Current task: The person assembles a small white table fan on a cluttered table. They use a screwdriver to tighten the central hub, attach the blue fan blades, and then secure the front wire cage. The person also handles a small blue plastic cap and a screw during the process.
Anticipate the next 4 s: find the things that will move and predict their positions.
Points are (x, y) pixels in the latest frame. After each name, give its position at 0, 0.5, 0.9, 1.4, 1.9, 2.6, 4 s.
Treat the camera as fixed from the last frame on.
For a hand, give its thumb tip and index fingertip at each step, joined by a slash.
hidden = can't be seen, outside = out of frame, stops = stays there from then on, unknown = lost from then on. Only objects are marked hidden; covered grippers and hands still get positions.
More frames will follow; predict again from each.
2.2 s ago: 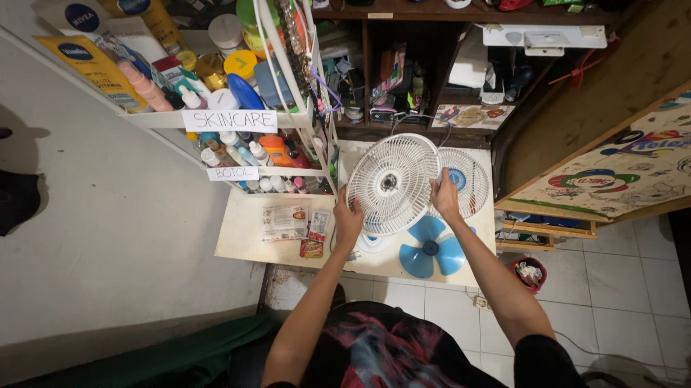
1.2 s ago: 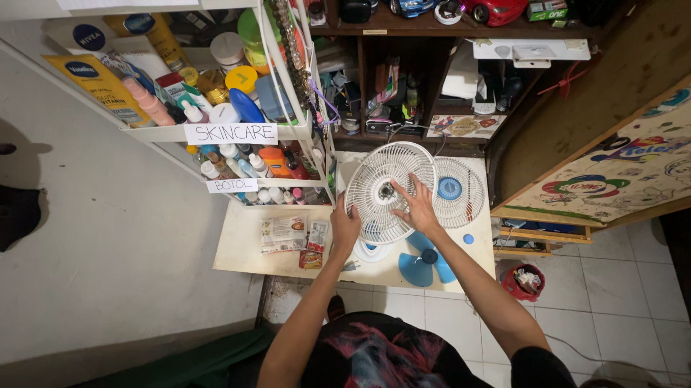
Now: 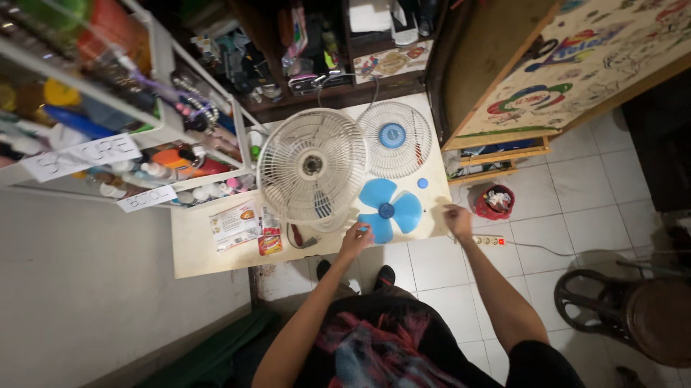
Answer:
small metal screw: hidden hidden hidden (410, 146) (336, 169) (308, 189) (308, 177)
left hand: (370, 231)/(370, 227) (392, 219)/(393, 211) (389, 214)/(388, 207) (391, 166)/(393, 153) (327, 170)/(339, 169) (300, 192)/(305, 186) (264, 219)/(265, 187)
right hand: (445, 211)/(442, 204) (428, 206)/(426, 202) (427, 198)/(427, 198) (412, 155)/(420, 137) (342, 180)/(356, 155) (313, 199)/(313, 186) (307, 182)/(311, 177)

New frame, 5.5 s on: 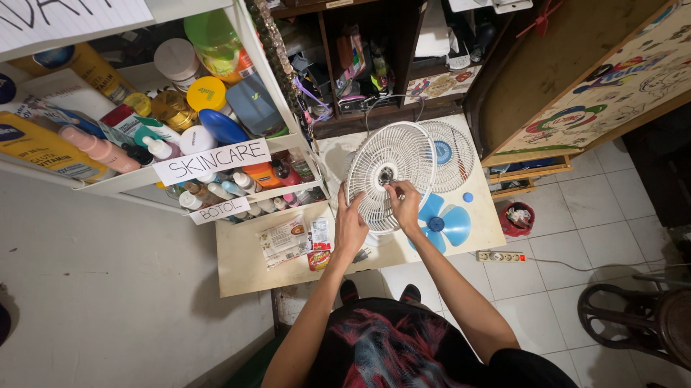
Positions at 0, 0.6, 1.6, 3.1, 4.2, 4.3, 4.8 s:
left hand: (357, 221)/(363, 191) (356, 219)/(363, 191) (357, 219)/(362, 189) (357, 220)/(367, 188) (349, 255)/(347, 255) (355, 256)/(353, 253) (354, 245)/(343, 243)
right hand: (386, 187)/(392, 185) (387, 184)/(391, 184) (388, 185)/(391, 184) (386, 186)/(390, 182) (418, 243)/(420, 245) (425, 250)/(427, 251) (443, 255)/(445, 254)

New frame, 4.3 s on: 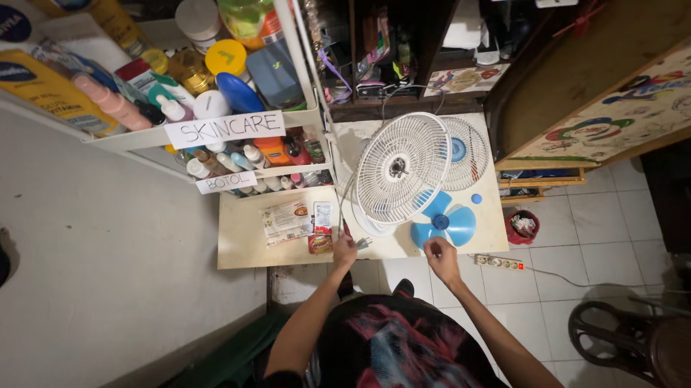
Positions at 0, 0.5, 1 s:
red-handled screwdriver: (345, 226) (346, 224) (351, 257)
left hand: (354, 243)/(352, 240) (355, 232)/(344, 228) (355, 284)/(354, 279)
right hand: (426, 244)/(428, 245) (443, 251)/(446, 250) (391, 262)/(388, 261)

